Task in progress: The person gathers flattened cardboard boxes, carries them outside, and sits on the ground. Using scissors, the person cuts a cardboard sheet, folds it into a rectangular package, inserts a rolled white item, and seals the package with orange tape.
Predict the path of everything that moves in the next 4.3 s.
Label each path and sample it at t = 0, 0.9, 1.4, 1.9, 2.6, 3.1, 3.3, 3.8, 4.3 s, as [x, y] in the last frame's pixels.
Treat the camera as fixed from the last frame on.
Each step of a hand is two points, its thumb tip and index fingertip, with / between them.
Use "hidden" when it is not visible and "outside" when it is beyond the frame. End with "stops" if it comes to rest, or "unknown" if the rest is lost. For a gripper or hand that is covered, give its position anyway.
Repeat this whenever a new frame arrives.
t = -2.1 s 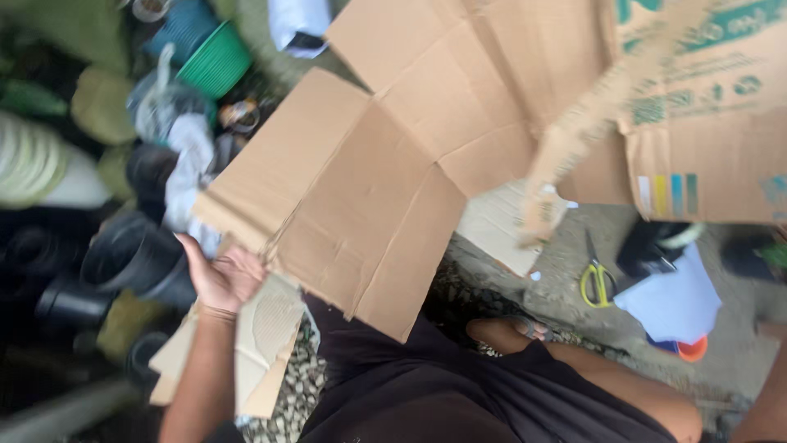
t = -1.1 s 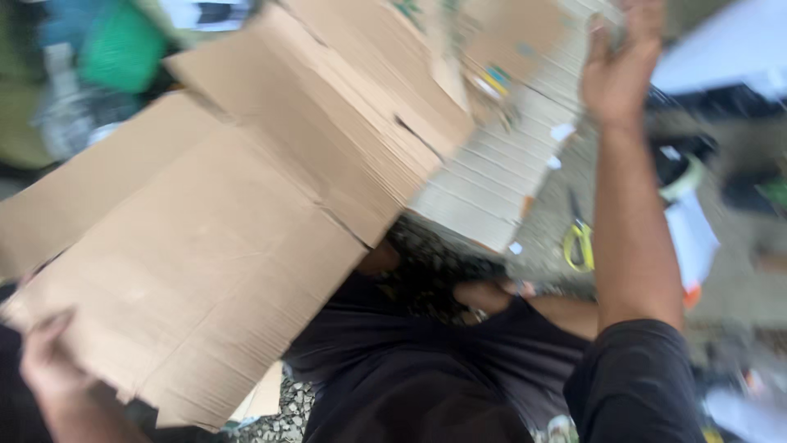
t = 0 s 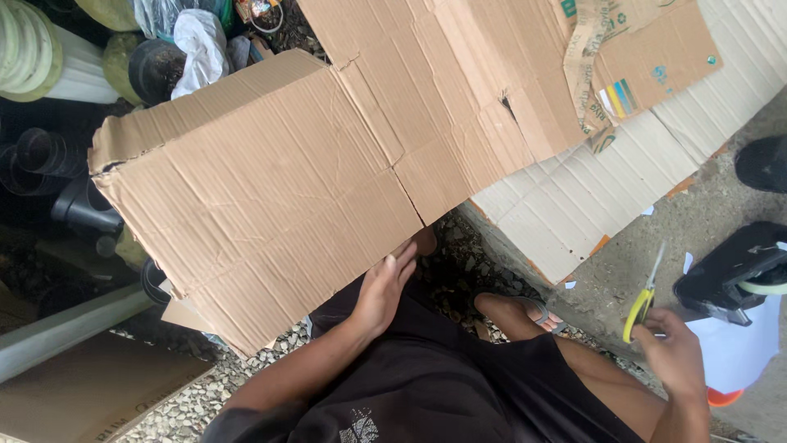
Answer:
yellow-handled scissors: [646, 299] [477, 217] [436, 211] [432, 198] [423, 159] [414, 109] [409, 111] [404, 72] [381, 48]
large flattened brown cardboard box: [455, 98] [463, 50] [474, 66] [473, 51] outside outside outside outside outside
cardboard panel with Riyo Water logo: [252, 209] [280, 177] [292, 187] [300, 185] [292, 163] [286, 141] [282, 135] [279, 114] [256, 102]
left hand: [390, 247]/[405, 228] [384, 236]/[411, 234] [391, 263]/[422, 271] [397, 263]/[421, 287] [393, 242]/[416, 253] [389, 221]/[415, 224] [387, 216]/[414, 220] [388, 201]/[413, 207] [383, 185]/[403, 207]
right hand: [627, 319]/[632, 308] [482, 227]/[474, 251] [431, 211]/[425, 230] [418, 207]/[438, 226] [407, 173]/[428, 195] [401, 112]/[415, 153] [392, 121]/[400, 148] [388, 85]/[394, 112] [372, 57]/[376, 82]

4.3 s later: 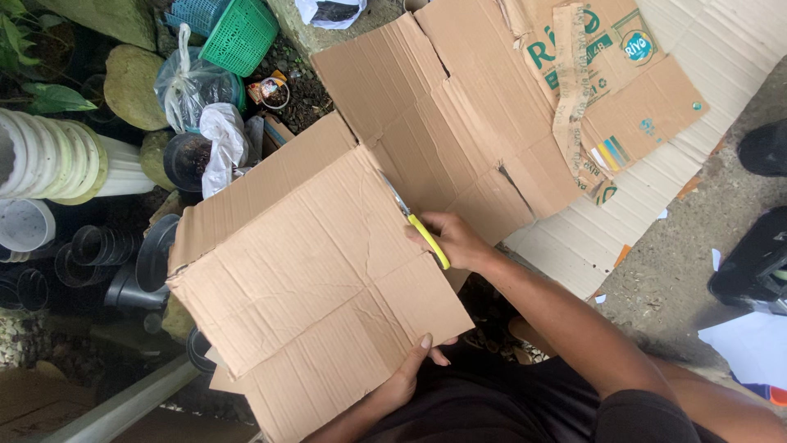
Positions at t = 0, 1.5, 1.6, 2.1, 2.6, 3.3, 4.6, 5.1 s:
yellow-handled scissors: [416, 225] [360, 118] [371, 137] [641, 223] [639, 231] stops
large flattened brown cardboard box: [486, 117] [487, 66] stops
cardboard panel with Riyo Water logo: [314, 273] [224, 244] [207, 234] [347, 84] [524, 137] [538, 134] [547, 134] [556, 124]
left hand: [428, 335]/[447, 348] [403, 305]/[410, 304] [399, 308]/[404, 301] [432, 245]/[424, 196] [489, 246]/[489, 199] [456, 201]/[481, 185] [495, 197]/[491, 196] [505, 210]/[517, 200]
right hand: [408, 230]/[411, 240] [338, 88]/[338, 105] [359, 120]/[354, 144] [629, 236]/[657, 235] [587, 220]/[597, 211] [537, 247]/[563, 221] [542, 232]/[532, 221] [541, 224]/[545, 211]

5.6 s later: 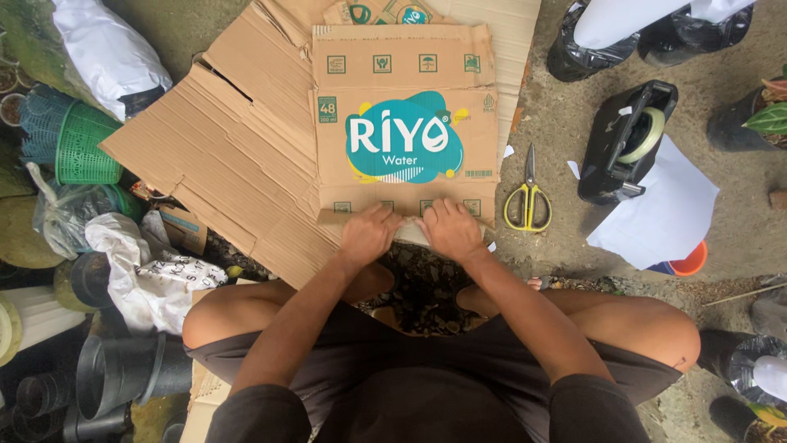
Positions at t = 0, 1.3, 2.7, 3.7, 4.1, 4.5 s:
yellow-handled scissors: [529, 194] [409, 195] [421, 226] [443, 201] [387, 177] [439, 180]
left hand: [408, 217]/[404, 212] [322, 177]/[337, 177] [322, 171]/[321, 194] [317, 169]/[314, 188] [337, 164]/[317, 140] [379, 170]/[324, 136]
right hand: [411, 216]/[427, 213] [402, 199]/[402, 184] [408, 225]/[413, 216] [426, 198]/[432, 189] [367, 169]/[376, 161] [418, 174]/[423, 167]

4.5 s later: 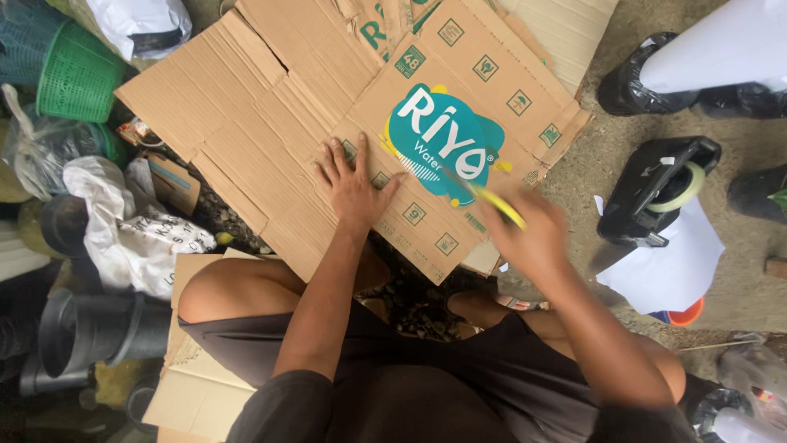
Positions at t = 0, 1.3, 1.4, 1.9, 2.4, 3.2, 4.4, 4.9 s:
yellow-handled scissors: [492, 201] [541, 239] [519, 183] [549, 210] [463, 46] [481, 40] [583, 189] [498, 210]
cardboard panel with Riyo Water logo: [453, 138] [447, 139] [447, 139] [442, 142] stops
left hand: [414, 168]/[361, 120] [422, 174]/[371, 123] [423, 175]/[371, 121] [420, 176]/[368, 124] [416, 177]/[363, 127] [413, 179]/[363, 128] [419, 179]/[368, 120] [411, 186]/[366, 124]
right hand: [473, 191]/[478, 184] [530, 240]/[542, 236] [502, 183]/[518, 183] [543, 213]/[554, 210] [451, 37]/[462, 29] [472, 38]/[484, 35] [569, 183]/[585, 192] [488, 210]/[493, 200]

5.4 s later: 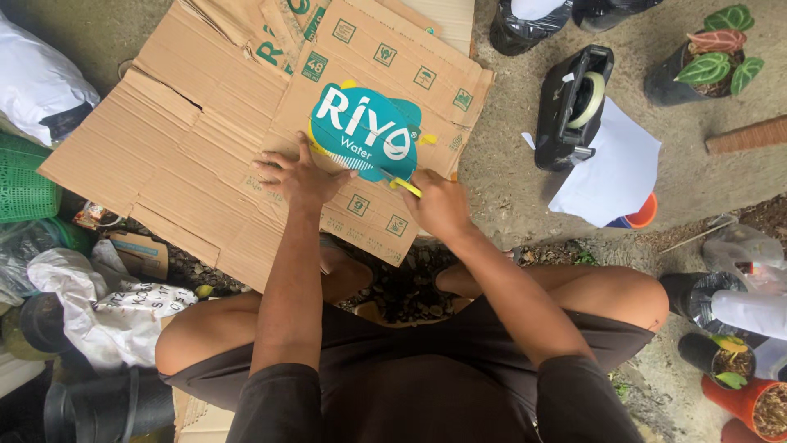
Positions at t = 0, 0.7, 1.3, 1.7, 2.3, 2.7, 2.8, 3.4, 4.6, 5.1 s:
yellow-handled scissors: [402, 183] [500, 183] [493, 184] stops
cardboard panel with Riyo Water logo: [373, 126] [371, 132] [375, 134] [373, 130] [373, 130] [378, 124] [377, 123] [380, 114] [373, 108] [373, 97]
left hand: [362, 175]/[298, 128] [353, 232]/[372, 209] [371, 229]/[379, 211] [346, 230]/[359, 204] [356, 202]/[348, 204] [367, 216]/[372, 186] [364, 208]/[376, 186] [378, 191]/[384, 155] [375, 170]/[363, 130] [376, 149]/[359, 108]
right hand: [399, 189]/[411, 180] [501, 205]/[508, 178] [413, 231]/[403, 214] [410, 229]/[407, 218] [394, 221]/[405, 200] [362, 218]/[391, 193] [361, 220]/[389, 190] [384, 168]/[406, 165] [383, 154]/[409, 148] [382, 144]/[413, 130]

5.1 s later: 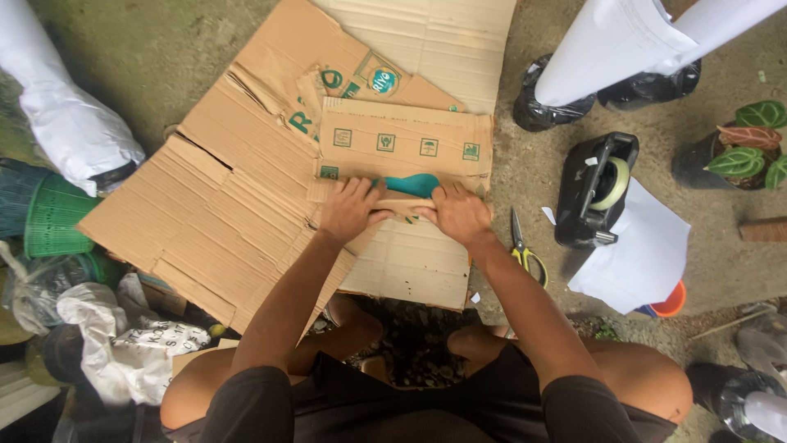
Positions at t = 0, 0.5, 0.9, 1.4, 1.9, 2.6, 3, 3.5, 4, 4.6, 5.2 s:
cardboard panel with Riyo Water logo: [402, 162] [404, 158] [403, 152] [404, 143] [407, 138] [410, 125] [412, 127] [410, 131] [398, 169] [377, 175] [403, 188]
left hand: [402, 212]/[388, 172] [408, 207]/[383, 169] [410, 184]/[382, 158] [414, 144]/[390, 133] [411, 132]/[384, 125] [391, 97]/[374, 100] [390, 95]/[372, 92] [380, 102]/[365, 104] [354, 175]/[308, 153] [407, 221]/[397, 201] [409, 233]/[367, 209]
right hand: [408, 207]/[439, 195] [407, 201]/[433, 177] [409, 182]/[436, 154] [407, 160]/[442, 136] [408, 156]/[437, 127] [405, 138]/[447, 118] [443, 107]/[461, 112] [445, 103]/[458, 112] [418, 244]/[438, 212] [462, 188]/[463, 185] [451, 331]/[454, 335]

